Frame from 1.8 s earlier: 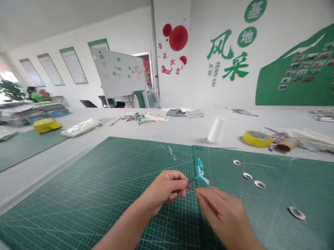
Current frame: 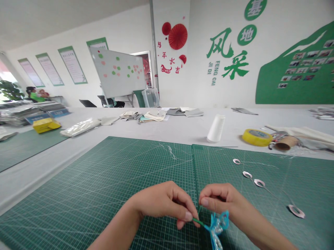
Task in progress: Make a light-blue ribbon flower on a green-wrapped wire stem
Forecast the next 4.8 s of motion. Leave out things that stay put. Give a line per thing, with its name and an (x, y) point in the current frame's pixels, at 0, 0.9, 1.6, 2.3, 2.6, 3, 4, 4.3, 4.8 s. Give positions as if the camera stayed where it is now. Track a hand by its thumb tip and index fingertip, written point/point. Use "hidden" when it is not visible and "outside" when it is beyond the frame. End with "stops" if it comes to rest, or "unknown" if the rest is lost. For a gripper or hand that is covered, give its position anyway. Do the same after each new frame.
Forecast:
light-blue beaded flower on green wire stem: (214, 226) (192, 167) (188, 164) (188, 167) (188, 164) (190, 165) (191, 167) (191, 167) (183, 160)
left hand: (192, 220)/(201, 225) (188, 182)/(187, 178) (185, 175)/(184, 174) (186, 175)/(186, 176) (184, 173)/(185, 174) (188, 177)/(189, 177) (192, 177)/(187, 175) (191, 177)/(191, 176) (185, 170)/(180, 169)
right hand: (198, 198)/(201, 210) (197, 190)/(204, 202) (202, 186)/(206, 196) (201, 184)/(205, 194) (205, 180)/(205, 189) (202, 179)/(198, 165) (192, 186)/(192, 192) (200, 180)/(205, 192) (201, 178)/(207, 190)

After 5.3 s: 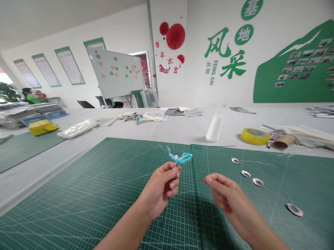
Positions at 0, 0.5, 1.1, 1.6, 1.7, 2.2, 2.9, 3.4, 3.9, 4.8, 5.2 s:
light-blue beaded flower on green wire stem: (179, 160) (169, 156) (168, 157) (176, 162) (178, 164) (181, 167) (182, 167) (183, 166) (178, 161) (176, 158) (187, 168)
left hand: (180, 168)/(177, 170) (172, 164)/(171, 166) (169, 162)/(169, 165) (175, 165)/(175, 171) (178, 167)/(177, 174) (182, 171)/(181, 177) (184, 176)/(182, 177) (182, 176)/(182, 172) (179, 173)/(179, 172) (174, 166)/(175, 167) (185, 175)/(188, 180)
right hand: (205, 176)/(208, 185) (218, 172)/(219, 182) (227, 187)/(229, 198) (230, 186)/(229, 170) (208, 187)/(206, 169) (189, 180)/(193, 195) (196, 179)/(202, 196) (202, 176)/(207, 191) (206, 173)/(212, 189) (211, 178)/(217, 190) (199, 182)/(194, 177)

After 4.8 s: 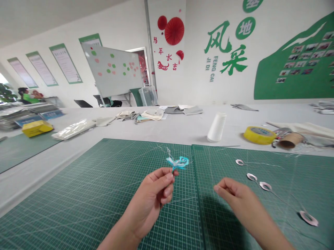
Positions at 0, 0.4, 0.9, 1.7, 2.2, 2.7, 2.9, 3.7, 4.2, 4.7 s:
light-blue beaded flower on green wire stem: (176, 165) (189, 177) (195, 182) (201, 186) (201, 186) (204, 188) (205, 189) (205, 190) (205, 190) (205, 193)
left hand: (174, 175)/(176, 175) (187, 185)/(190, 190) (192, 197)/(197, 193) (191, 195)/(194, 197) (192, 196)/(193, 200) (193, 196)/(198, 209) (193, 196)/(197, 207) (200, 206)/(198, 208) (196, 203)/(199, 215) (196, 205)/(201, 222)
right hand: (215, 185)/(223, 199) (203, 192)/(196, 185) (196, 193)/(198, 204) (198, 197)/(197, 206) (198, 195)/(199, 204) (198, 193)/(198, 203) (199, 193)/(199, 204) (197, 196)/(196, 200) (197, 200)/(196, 208) (198, 203)/(195, 204)

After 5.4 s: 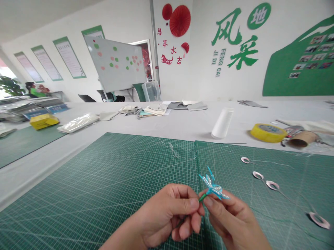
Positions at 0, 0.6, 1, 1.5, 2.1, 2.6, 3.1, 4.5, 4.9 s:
light-blue beaded flower on green wire stem: (211, 190) (209, 189) (210, 189) (211, 192) (214, 182) (214, 181) (214, 183) (209, 185) (211, 188)
left hand: (201, 200)/(201, 211) (203, 203)/(207, 216) (200, 197)/(197, 205) (200, 201)/(201, 211) (202, 207)/(205, 211) (203, 205)/(207, 214) (201, 206)/(208, 217) (201, 196)/(201, 204) (201, 202)/(204, 210)
right hand: (203, 197)/(198, 199) (202, 197)/(200, 200) (202, 195)/(197, 198) (202, 198)/(200, 205) (206, 191)/(206, 193) (206, 190)/(208, 192) (209, 189)/(204, 187) (203, 192)/(200, 196) (205, 195)/(202, 200)

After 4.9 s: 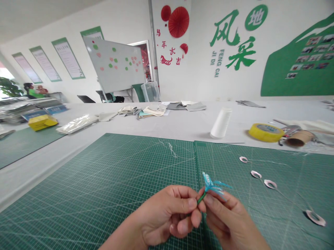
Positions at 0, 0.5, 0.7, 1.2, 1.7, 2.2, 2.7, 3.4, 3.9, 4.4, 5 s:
left hand: (199, 201)/(202, 208) (201, 195)/(199, 207) (200, 195)/(200, 208) (200, 196)/(203, 212) (202, 197)/(199, 209) (201, 199)/(202, 214) (200, 193)/(198, 206) (203, 199)/(197, 206) (201, 198)/(200, 208) (202, 196)/(203, 213) (201, 200)/(203, 218)

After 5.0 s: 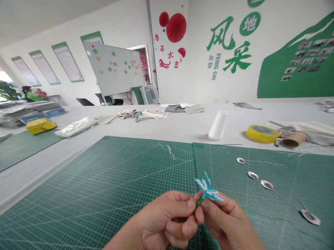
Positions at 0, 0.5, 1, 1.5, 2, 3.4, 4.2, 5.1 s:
light-blue beaded flower on green wire stem: (206, 193) (205, 190) (205, 190) (206, 189) (202, 187) (203, 189) stops
left hand: (197, 201)/(199, 219) (201, 203)/(191, 206) (199, 199)/(195, 210) (200, 198)/(202, 214) (199, 198)/(203, 223) (199, 205)/(200, 217) (200, 196)/(194, 208) (195, 191)/(199, 211)
right hand: (199, 199)/(196, 202) (200, 195)/(198, 204) (200, 194)/(200, 208) (200, 194)/(200, 206) (199, 196)/(197, 203) (199, 196)/(198, 203) (200, 193)/(200, 204) (201, 193)/(202, 205)

